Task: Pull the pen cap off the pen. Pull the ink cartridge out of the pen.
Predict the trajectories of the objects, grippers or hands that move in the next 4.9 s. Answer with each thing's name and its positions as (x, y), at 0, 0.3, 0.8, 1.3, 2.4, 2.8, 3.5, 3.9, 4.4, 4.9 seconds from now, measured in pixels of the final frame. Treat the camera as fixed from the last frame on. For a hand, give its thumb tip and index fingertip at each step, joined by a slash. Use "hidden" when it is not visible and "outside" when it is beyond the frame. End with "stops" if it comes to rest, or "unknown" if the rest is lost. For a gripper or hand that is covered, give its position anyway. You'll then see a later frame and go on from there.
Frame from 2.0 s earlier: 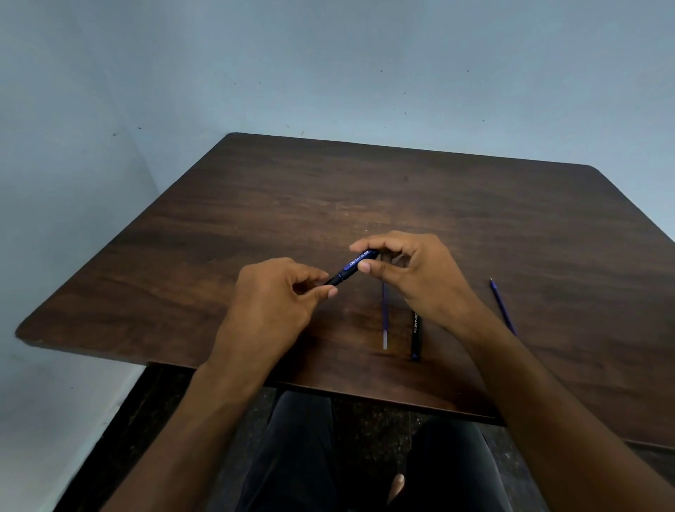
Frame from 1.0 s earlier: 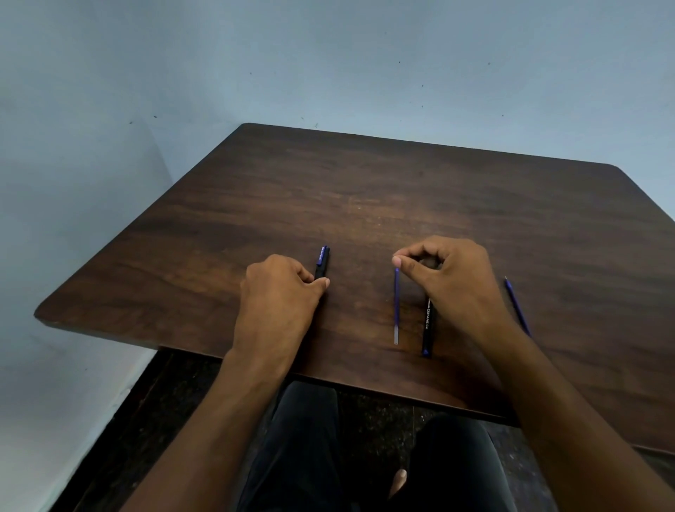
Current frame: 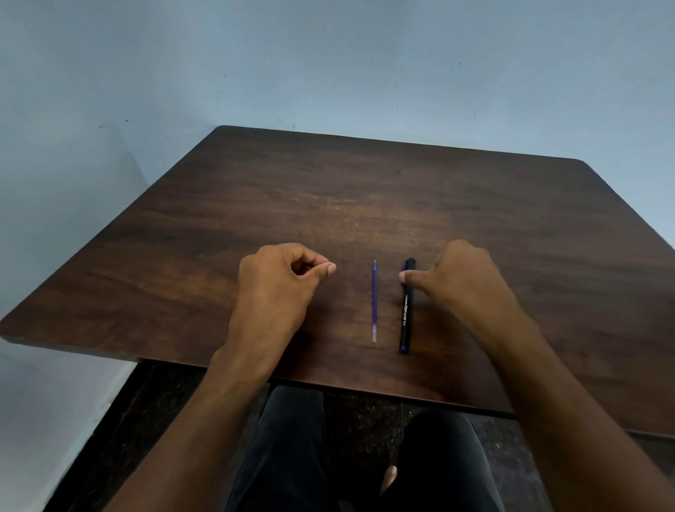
black pen barrel: (406, 316) (406, 316) (417, 299) (412, 283) (447, 281) (467, 281) (436, 291) (401, 294) (396, 288) (399, 271)
black pen cap with blue clip: (409, 271) (409, 271) (386, 249) (370, 253) (386, 271) (408, 279) (410, 284) hidden hidden hidden
black and blue pen grip section: hidden hidden hidden hidden (415, 234) (436, 240) (404, 248) (360, 251) (359, 249) (355, 245)
left hand: (334, 262)/(329, 263) (355, 260)/(350, 260) (375, 254)/(367, 243) (371, 248)/(373, 242) (399, 269)/(382, 255) (426, 275)/(405, 262) (393, 246)/(391, 237) (356, 249)/(369, 242) (358, 247)/(366, 243) (360, 234)/(362, 240)
right hand: (400, 272)/(440, 287) (390, 287)/(424, 294) (394, 274)/(395, 277) (390, 268)/(387, 287) (427, 251)/(421, 252) (449, 254)/(446, 263) (418, 266)/(411, 271) (376, 269)/(368, 273) (377, 266)/(370, 276) (372, 264)/(365, 263)

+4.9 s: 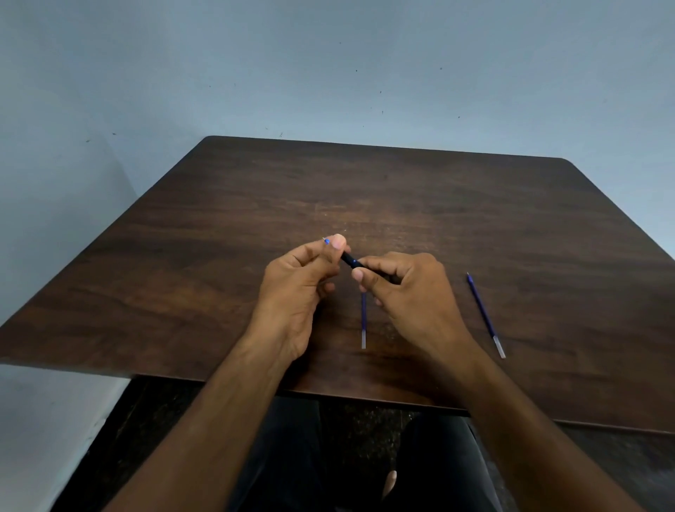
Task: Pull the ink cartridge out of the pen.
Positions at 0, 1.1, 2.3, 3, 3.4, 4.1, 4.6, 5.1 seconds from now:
black pen barrel: (384, 277) (390, 276) (393, 274) (391, 279) (390, 285) (393, 298) (432, 288) (454, 282)
black and blue pen grip section: (341, 252) (345, 249) (350, 247) (348, 246) (349, 245) (340, 223) (364, 255) (402, 311)
blue ink cartridge: hidden hidden hidden hidden hidden (361, 254) (408, 234) (430, 226)
left hand: (344, 241)/(348, 246) (350, 241)/(351, 248) (348, 247)/(359, 234) (361, 238)/(356, 248) (363, 239)/(356, 244) (351, 210)/(341, 222) (377, 247)/(368, 255) (422, 314)/(392, 306)
right hand: (358, 270)/(351, 270) (359, 270)/(356, 260) (364, 266)/(357, 256) (361, 267)/(361, 258) (363, 270)/(360, 259) (371, 273)/(368, 258) (415, 252)/(412, 246) (439, 244)/(435, 239)

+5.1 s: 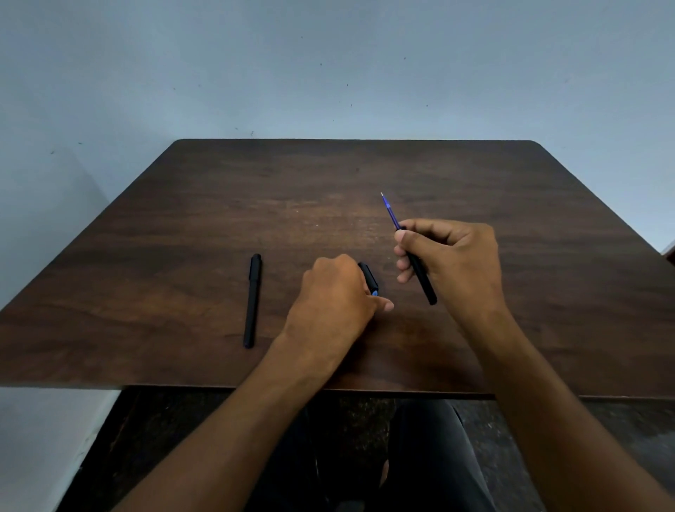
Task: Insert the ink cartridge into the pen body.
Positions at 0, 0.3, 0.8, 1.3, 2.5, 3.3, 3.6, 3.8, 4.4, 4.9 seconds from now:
black pen barrel: (419, 268) (413, 271) (406, 274) (381, 276) (328, 270) (345, 270) (359, 272) (360, 274) (349, 271) (316, 259)
blue ink cartridge: (392, 214) (386, 220) (379, 224) (382, 221) (388, 229) (462, 281) (473, 295) (467, 293) stops
left hand: (393, 302)/(364, 297) (391, 303)/(360, 291) (395, 307)/(361, 292) (366, 278)/(350, 280) (349, 268)/(346, 252) (364, 268)/(361, 251) (378, 271)/(376, 254) (379, 272)/(375, 254) (367, 269)/(366, 254) (338, 262)/(335, 245)
right hand: (402, 232)/(398, 227) (397, 237)/(392, 231) (391, 241)/(387, 236) (379, 244)/(382, 236) (399, 214)/(396, 226) (450, 257)/(460, 264) (450, 272)/(462, 278) (443, 270)/(459, 277) (440, 270)/(457, 280) (443, 266)/(465, 279)

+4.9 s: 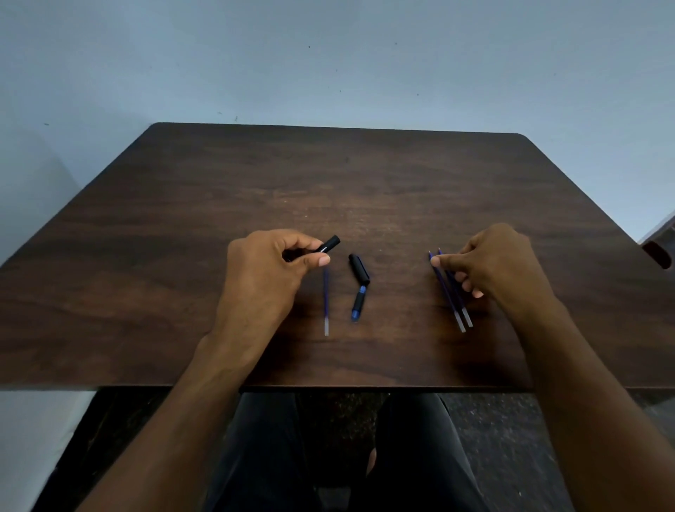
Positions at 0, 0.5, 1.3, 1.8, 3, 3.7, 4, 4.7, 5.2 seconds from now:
black pen barrel: (307, 252) (292, 251) (279, 262) (279, 265) (226, 254) (230, 261) (237, 263) (250, 269) (269, 267)
blue ink cartridge: (326, 295) (326, 295) (326, 295) (323, 294) (238, 310) (239, 315) (272, 314) (320, 228) (333, 216)
left hand: (330, 256)/(327, 238) (316, 253)/(312, 236) (299, 260)/(293, 242) (302, 264)/(294, 247) (246, 249)/(237, 237) (245, 255)/(239, 242) (253, 257)/(246, 244) (271, 267)/(265, 249) (289, 267)/(285, 251)
right hand: (435, 259)/(457, 273) (425, 251)/(464, 268) (328, 272)/(339, 265) (303, 281)/(330, 273) (245, 294)/(263, 292) (240, 284)/(257, 287) (257, 281)/(272, 281) (329, 213)/(328, 228) (341, 207)/(337, 222)

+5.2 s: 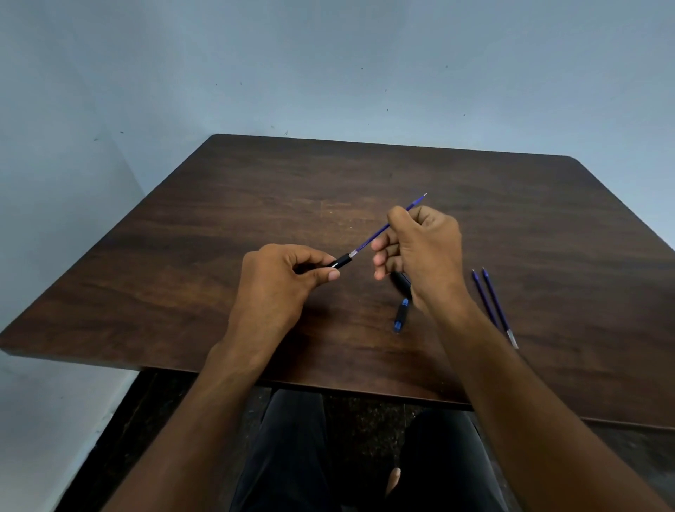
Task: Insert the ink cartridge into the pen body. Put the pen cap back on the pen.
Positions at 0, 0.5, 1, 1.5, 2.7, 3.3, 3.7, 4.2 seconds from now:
black pen barrel: (320, 270) (321, 269) (322, 269) (325, 273) (332, 270) (333, 268) (336, 271) (341, 271)
black and blue pen grip section: (402, 315) (402, 315) (402, 315) (402, 315) (409, 259) (417, 234) (411, 236) (390, 251)
blue ink cartridge: (387, 226) (366, 246) (361, 250) (363, 254) (375, 255) (374, 253) (374, 255) hidden
left hand: (338, 272)/(335, 256) (340, 268)/(337, 253) (342, 270)/(339, 253) (343, 273)/(340, 257) (349, 273)/(349, 257) (349, 271)/(349, 255) (351, 273)/(351, 257) (355, 273)/(359, 259)
right hand: (391, 219)/(387, 232) (367, 247)/(368, 258) (379, 234)/(376, 238) (375, 236)/(378, 245) (398, 255)/(406, 273) (408, 235)/(400, 240) (402, 239)/(398, 241) (380, 255)/(376, 252)

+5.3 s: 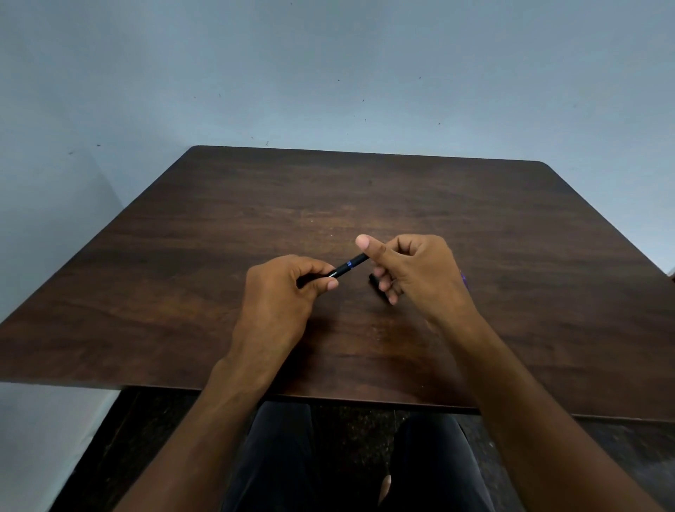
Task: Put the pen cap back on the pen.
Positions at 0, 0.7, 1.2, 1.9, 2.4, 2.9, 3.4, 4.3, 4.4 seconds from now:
black pen cap with blue clip: (380, 288) (380, 288) (380, 288) (380, 288) (380, 288) (380, 288) (380, 288) (383, 275) (386, 270)
left hand: (336, 281)/(335, 265) (335, 281)/(335, 265) (339, 280)/(340, 264) (336, 279)/(335, 265) (336, 279)/(337, 264) (337, 279)/(337, 264) (338, 277)/(334, 262) (328, 283)/(321, 266) (330, 284)/(325, 269)
right hand: (359, 239)/(373, 260) (369, 238)/(380, 256) (368, 239)/(377, 267) (368, 253)/(368, 243) (370, 252)/(365, 246) (371, 251)/(364, 247) (365, 247)/(362, 247) (382, 284)/(382, 271) (382, 281)/(383, 256)

